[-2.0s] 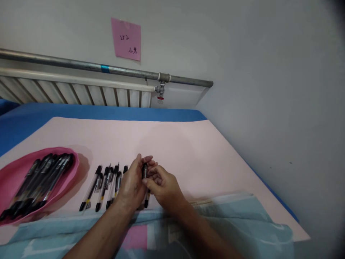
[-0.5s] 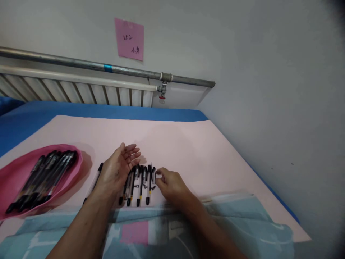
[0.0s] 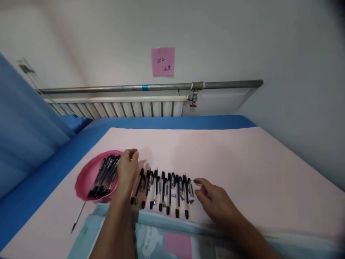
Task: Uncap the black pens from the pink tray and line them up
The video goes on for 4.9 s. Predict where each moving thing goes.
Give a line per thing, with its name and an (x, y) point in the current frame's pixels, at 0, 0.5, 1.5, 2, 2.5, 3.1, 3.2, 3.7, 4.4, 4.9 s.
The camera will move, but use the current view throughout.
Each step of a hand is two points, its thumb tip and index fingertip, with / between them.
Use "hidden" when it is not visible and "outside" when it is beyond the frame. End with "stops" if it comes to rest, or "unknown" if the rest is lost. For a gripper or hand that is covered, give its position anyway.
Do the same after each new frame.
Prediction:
black pen with clear barrel: hidden hidden (181, 180) (185, 191) (187, 197) (186, 194) stops
clear and black pen cap: hidden hidden (177, 166) (169, 168) (161, 170) (160, 169) (159, 169) stops
right hand: (197, 188)/(192, 182) (196, 189)/(190, 187) (185, 194)/(187, 204) (187, 195)/(189, 206) (187, 200)/(188, 208) (188, 197)/(185, 198) (190, 192)/(182, 199) (185, 198)/(184, 201) stops

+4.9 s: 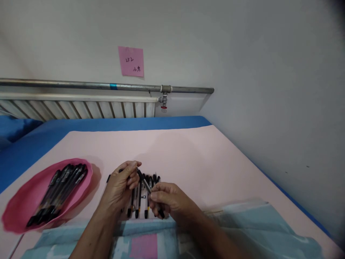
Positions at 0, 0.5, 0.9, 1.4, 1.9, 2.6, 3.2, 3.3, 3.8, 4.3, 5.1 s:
black pen with clear barrel: (150, 191) (150, 189) (147, 200) (168, 188) (164, 194) (163, 191) stops
clear and black pen cap: (121, 171) (124, 178) (108, 173) (111, 175) (121, 177) (140, 185) (149, 193) (151, 196) (141, 188) (156, 194) (168, 183)
thin black ink refill: hidden hidden (127, 175) (127, 174) (136, 180) (168, 189) (167, 191) stops
small silver pen tip: hidden hidden hidden hidden hidden hidden (153, 186) (156, 188) (174, 200) (172, 201) (170, 204)
left hand: (137, 161)/(139, 163) (133, 162)/(137, 161) (117, 157)/(116, 159) (119, 158)/(117, 160) (131, 162)/(130, 164) (148, 170)/(152, 169) (157, 175)/(163, 173) (161, 177)/(166, 174) (150, 170)/(153, 170) (161, 173)/(163, 171) (149, 168)/(150, 165)
right hand: (151, 195)/(151, 199) (151, 192)/(152, 195) (150, 203)/(149, 207) (170, 189)/(168, 183) (164, 188)/(164, 189) (168, 191)/(166, 182) (159, 188)/(153, 185) (157, 191)/(151, 187) (177, 201)/(172, 202) (162, 199)/(159, 198) (171, 188)/(172, 189)

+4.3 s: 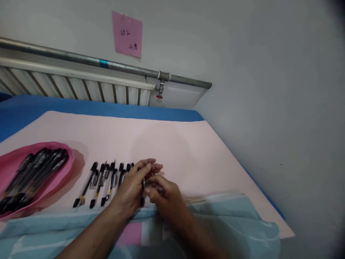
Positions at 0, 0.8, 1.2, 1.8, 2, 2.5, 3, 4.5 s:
clear and black pen cap: (144, 183) (157, 173) stops
black pen with clear barrel: hidden hidden hidden hidden hidden (137, 172) (142, 188) (143, 189)
clear and black pen cap: hidden hidden hidden hidden hidden (134, 149) (107, 152) (124, 173)
left hand: (151, 163)/(153, 161) (139, 157)/(140, 154) (110, 149)/(113, 147) (62, 160)/(54, 160) (60, 155)/(54, 160) (139, 154)/(137, 155) (115, 147)/(111, 142) (137, 160)/(139, 160)
right hand: (150, 189)/(147, 187) (160, 178)/(160, 179) (160, 177)/(159, 179) (159, 179)/(158, 179) (160, 178)/(158, 179) (147, 180)/(143, 181) (144, 196)/(144, 202) (144, 200)/(147, 200)

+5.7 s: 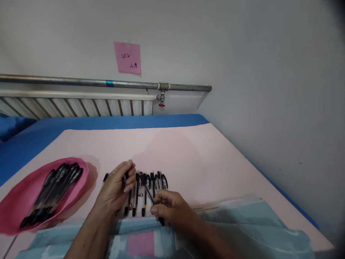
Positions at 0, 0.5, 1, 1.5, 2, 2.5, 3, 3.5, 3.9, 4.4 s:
black pen with clear barrel: (151, 199) (152, 198) (175, 182) (170, 188) stops
clear and black pen cap: (124, 179) (128, 180) (114, 175) (134, 185) (146, 191) (147, 194) (152, 200) (145, 194) (147, 193) hidden
thin black ink refill: hidden hidden (129, 174) (150, 189) (176, 183) (175, 185) (173, 186) stops
left hand: (133, 162)/(132, 167) (138, 167)/(139, 169) (119, 161)/(118, 161) (145, 168)/(143, 172) (157, 176)/(157, 176) (157, 177)/(162, 177) (164, 185)/(167, 180) (157, 178)/(160, 177) (157, 176)/(161, 177) (170, 181)/(176, 182)
right hand: (152, 210)/(156, 210) (154, 210)/(157, 210) (176, 188)/(176, 186) (173, 187)/(172, 191) (175, 185)/(173, 181) (173, 185)/(167, 184) (167, 191)/(164, 192) (184, 191)/(180, 192) (181, 188)/(179, 192) (165, 205)/(163, 199)

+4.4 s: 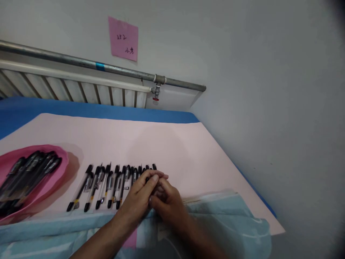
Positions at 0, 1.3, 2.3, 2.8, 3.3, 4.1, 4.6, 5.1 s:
black pen with clear barrel: hidden hidden (155, 178) (143, 188) (151, 176) (146, 180) stops
clear and black pen cap: hidden hidden (165, 163) (179, 164) hidden hidden hidden hidden
left hand: (158, 175)/(164, 176) (19, 163)/(12, 163) (162, 166)/(161, 175) (155, 167)/(158, 172) (141, 158)/(145, 156) (136, 157)/(134, 162) stops
right hand: (150, 198)/(149, 192) (159, 177)/(161, 180) (166, 165)/(161, 168) (181, 161)/(179, 161) (152, 185)/(147, 190) (147, 191)/(149, 193) (147, 190)/(147, 196) (147, 188)/(148, 194)

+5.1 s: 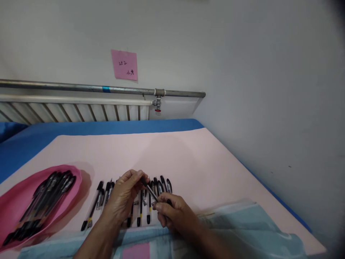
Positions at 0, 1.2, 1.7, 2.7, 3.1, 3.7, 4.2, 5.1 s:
black pen with clear barrel: (153, 195) (154, 197) (179, 184) (172, 189) stops
thin black ink refill: hidden hidden (129, 175) (166, 208) (177, 184) (176, 190) stops
left hand: (141, 171)/(143, 174) (141, 173)/(142, 173) (114, 165)/(112, 166) (160, 182)/(159, 188) (160, 183)/(160, 185) (153, 179)/(159, 182) (157, 179)/(166, 183) (151, 176)/(158, 178)
right hand: (157, 203)/(158, 209) (157, 205)/(159, 212) (182, 187)/(185, 195) (169, 208)/(168, 213) (180, 187)/(183, 195) (178, 186)/(182, 193) (156, 201)/(153, 200) (184, 194)/(184, 199)

